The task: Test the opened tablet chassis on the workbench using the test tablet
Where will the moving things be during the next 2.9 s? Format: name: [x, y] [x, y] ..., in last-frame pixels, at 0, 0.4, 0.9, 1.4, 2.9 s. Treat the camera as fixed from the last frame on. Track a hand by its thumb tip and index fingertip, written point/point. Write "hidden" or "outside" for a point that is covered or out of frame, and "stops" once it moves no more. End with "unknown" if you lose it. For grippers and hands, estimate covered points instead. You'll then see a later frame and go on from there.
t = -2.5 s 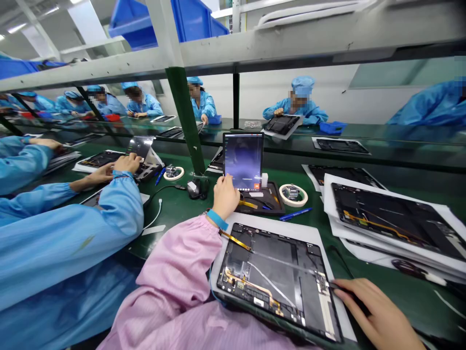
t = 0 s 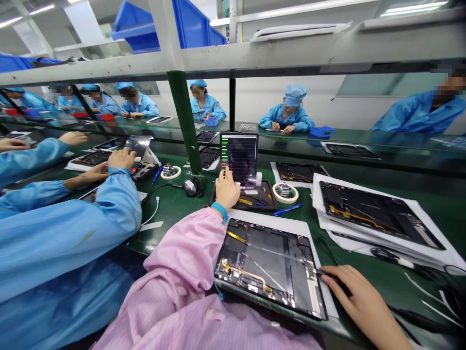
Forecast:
left hand: [235, 183]/[232, 170] [239, 186]/[237, 174] [244, 179]/[243, 163] [293, 234]/[282, 233] [292, 233]/[283, 236]
right hand: [324, 280]/[321, 272] [325, 280]/[321, 273] [325, 279]/[321, 272] [327, 281]/[318, 270] [288, 160]/[291, 161]

